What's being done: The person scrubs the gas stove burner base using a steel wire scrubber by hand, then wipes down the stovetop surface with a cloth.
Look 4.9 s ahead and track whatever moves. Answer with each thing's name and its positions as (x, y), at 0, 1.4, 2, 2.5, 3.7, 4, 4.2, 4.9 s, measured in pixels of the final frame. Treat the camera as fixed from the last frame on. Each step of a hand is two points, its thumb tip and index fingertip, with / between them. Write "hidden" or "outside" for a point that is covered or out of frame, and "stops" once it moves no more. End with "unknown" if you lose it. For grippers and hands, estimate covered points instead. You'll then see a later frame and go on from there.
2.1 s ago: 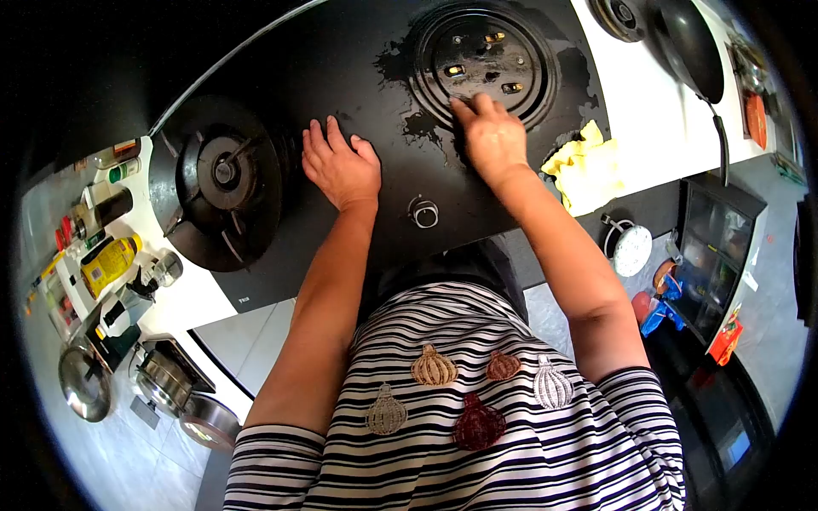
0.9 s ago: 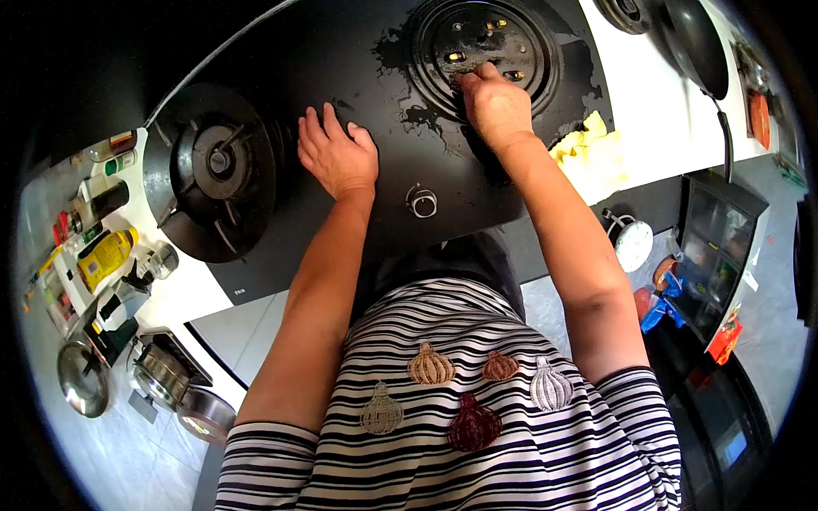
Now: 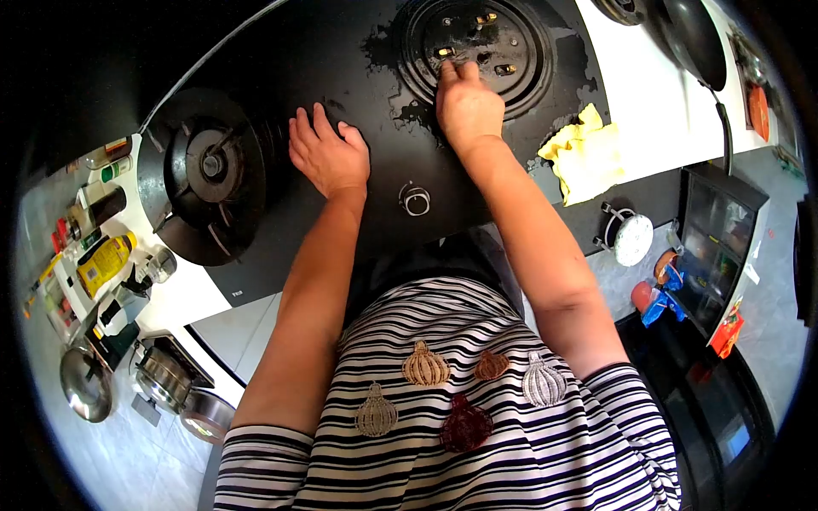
steel wire scrubber: (455, 63) (489, 65) (487, 93) (499, 50) (489, 32) (516, 40) (498, 10) (448, 31)
right hand: (449, 78)/(449, 66) (495, 85)/(493, 70) (502, 105)/(486, 90) (511, 51)/(501, 48) (507, 41)/(481, 32) (531, 36)/(511, 32) (502, 4)/(489, 6) (452, 27)/(444, 28)

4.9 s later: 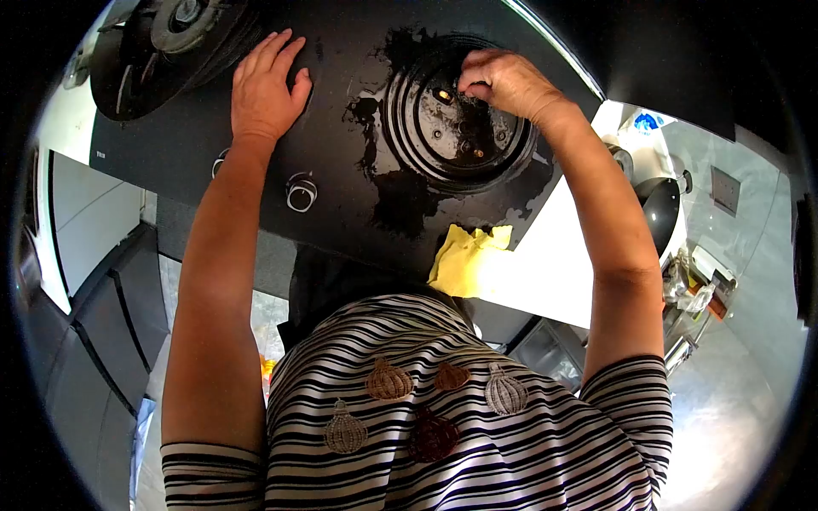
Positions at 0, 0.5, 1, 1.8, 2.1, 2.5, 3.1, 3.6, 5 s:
steel wire scrubber: (470, 87) (496, 80) (499, 51) (572, 141) (583, 171) stops
yellow cleaning cloth: (468, 261) (468, 261) (468, 261) (468, 261) (474, 265) (475, 268) (491, 237) (486, 199) (540, 89)
right hand: (475, 86)/(469, 81) (498, 75)/(490, 69) (498, 53)/(495, 40) (568, 147)/(581, 134) (498, 254)/(512, 255) (495, 283)/(505, 282) (516, 244)/(533, 232) (495, 177)/(513, 179) (530, 110)/(526, 67)

